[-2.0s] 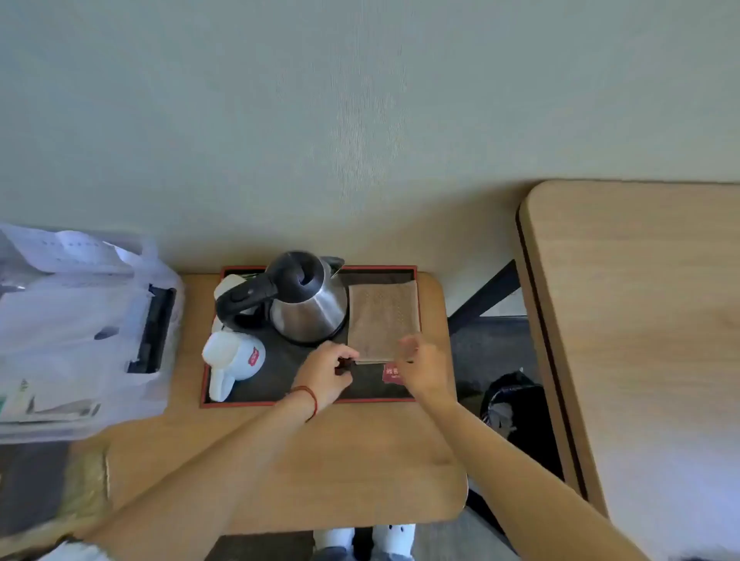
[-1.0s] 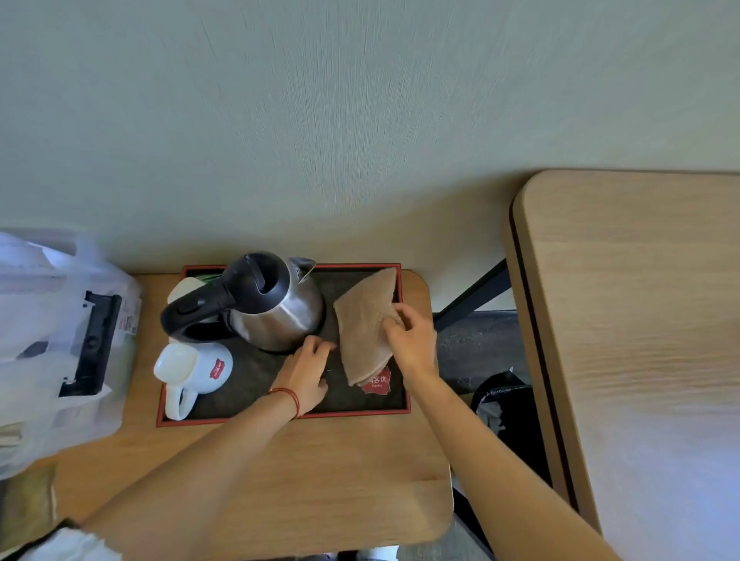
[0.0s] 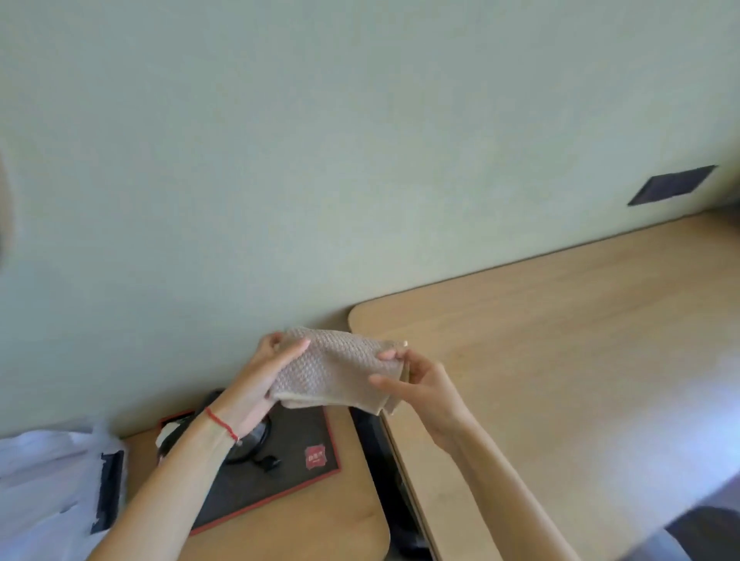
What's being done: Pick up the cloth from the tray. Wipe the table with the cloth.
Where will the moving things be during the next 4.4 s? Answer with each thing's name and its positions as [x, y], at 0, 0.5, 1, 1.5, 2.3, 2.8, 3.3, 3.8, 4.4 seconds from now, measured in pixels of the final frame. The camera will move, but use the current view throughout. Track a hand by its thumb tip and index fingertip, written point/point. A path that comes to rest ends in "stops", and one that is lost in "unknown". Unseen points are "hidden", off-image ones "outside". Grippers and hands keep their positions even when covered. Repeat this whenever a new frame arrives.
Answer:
beige textured cloth: [338, 370] [552, 363] [670, 384] outside [732, 390] [731, 376] [725, 365] outside [699, 297]
left hand: [312, 343]/[302, 329] [514, 368]/[513, 351] [634, 375]/[619, 361] [703, 382]/[702, 355] [673, 398]/[671, 373] [682, 386]/[664, 378] [684, 378]/[665, 369] [690, 374]/[664, 368] [681, 378]/[666, 367]
right hand: [370, 381]/[378, 362] [591, 369]/[588, 350] [693, 389]/[694, 367] outside [716, 405]/[701, 375] [726, 395]/[706, 370] [713, 384]/[696, 360] outside [686, 297]/[684, 282]

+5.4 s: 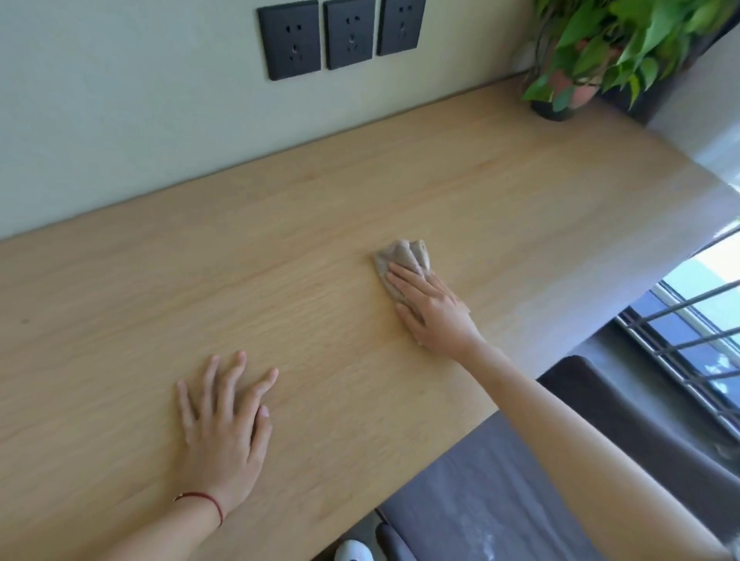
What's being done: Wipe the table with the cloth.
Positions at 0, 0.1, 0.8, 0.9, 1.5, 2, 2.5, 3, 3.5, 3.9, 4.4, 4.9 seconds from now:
beige textured cloth: [410, 280] [453, 284] [506, 306] [556, 283] [475, 312] [417, 382] [368, 410] [279, 307] [343, 259] [393, 411] [407, 434] outside
left hand: [263, 409]/[271, 383] [264, 409]/[270, 383] [267, 409]/[269, 379] [267, 407]/[271, 376] [266, 408]/[271, 376] [261, 410]/[273, 377] [261, 411]/[271, 380] [223, 403]/[212, 364] [217, 403]/[198, 381] [211, 406]/[197, 382] [254, 467]/[267, 435] outside
right hand: [399, 305]/[390, 278] [451, 297]/[440, 273] [505, 329]/[495, 294] [535, 293]/[535, 263] [480, 333]/[465, 293] [419, 414]/[399, 383] [351, 444]/[339, 404] [267, 328]/[253, 300] [322, 270]/[320, 243] [395, 447]/[372, 417] [395, 454]/[393, 411] [561, 520]/[539, 520]

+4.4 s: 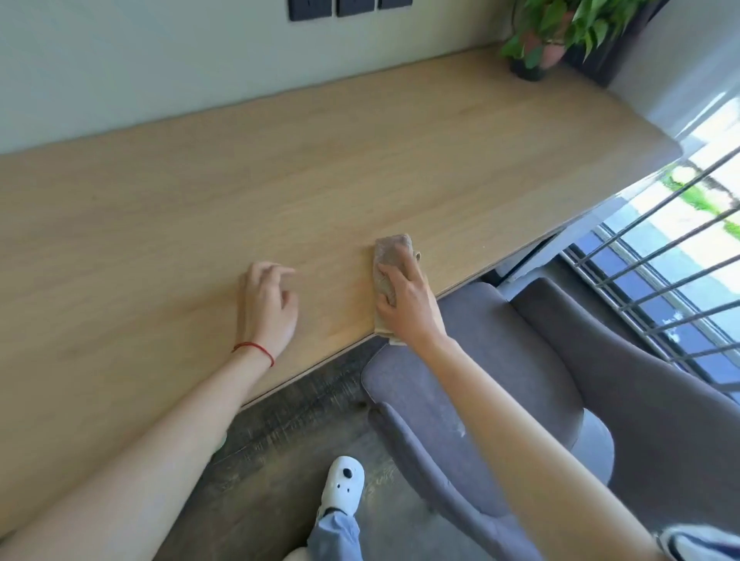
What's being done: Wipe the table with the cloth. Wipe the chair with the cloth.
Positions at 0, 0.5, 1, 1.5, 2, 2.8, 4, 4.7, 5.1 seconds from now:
beige textured cloth: [395, 283] [498, 352] [506, 432] [470, 432] [479, 433] [463, 424] [462, 432] outside outside
left hand: [282, 291]/[291, 273] [405, 402]/[407, 390] [420, 440]/[405, 408] [416, 440]/[407, 414] [417, 441]/[409, 415] [416, 441]/[409, 416] [414, 439]/[407, 415] outside outside
right hand: [386, 296]/[385, 269] [503, 320]/[487, 319] [497, 417]/[495, 400] [473, 432]/[450, 412] [490, 446]/[461, 425] [467, 443]/[445, 426] [462, 436]/[452, 413] outside outside

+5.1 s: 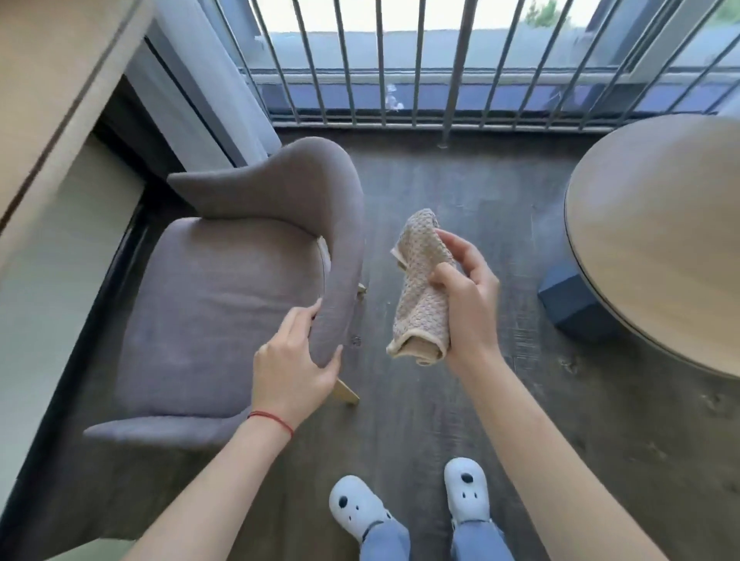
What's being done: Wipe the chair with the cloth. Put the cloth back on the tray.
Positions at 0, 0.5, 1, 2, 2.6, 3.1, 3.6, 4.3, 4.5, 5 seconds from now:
beige textured cloth: [421, 289] [367, 313] [382, 290] [372, 290] [374, 334] [373, 288] [367, 319] outside hidden hidden
right hand: [433, 275]/[429, 238] [365, 310]/[368, 270] [376, 267]/[368, 243] [367, 280]/[363, 246] [366, 332]/[362, 305] [374, 258]/[369, 241] [366, 297]/[366, 271] unknown

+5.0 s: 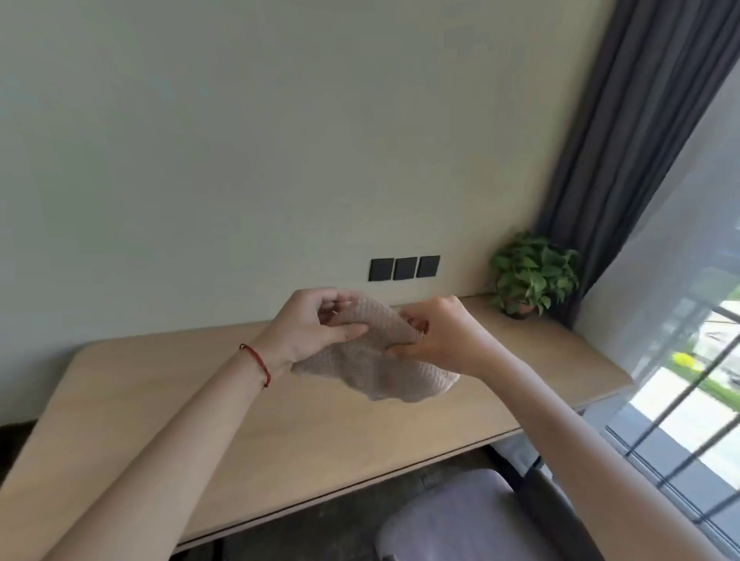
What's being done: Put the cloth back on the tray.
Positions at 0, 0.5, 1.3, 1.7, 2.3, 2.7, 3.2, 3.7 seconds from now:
beige textured cloth: [372, 353] [208, 275] outside outside outside outside [12, 458] [22, 462]
left hand: [366, 332]/[366, 302] [154, 256]/[186, 257] outside outside outside outside outside outside/[2, 460]
right hand: [389, 352]/[394, 332] [232, 247]/[229, 242] outside outside outside outside [30, 463]/[40, 435] [45, 454]/[51, 437]

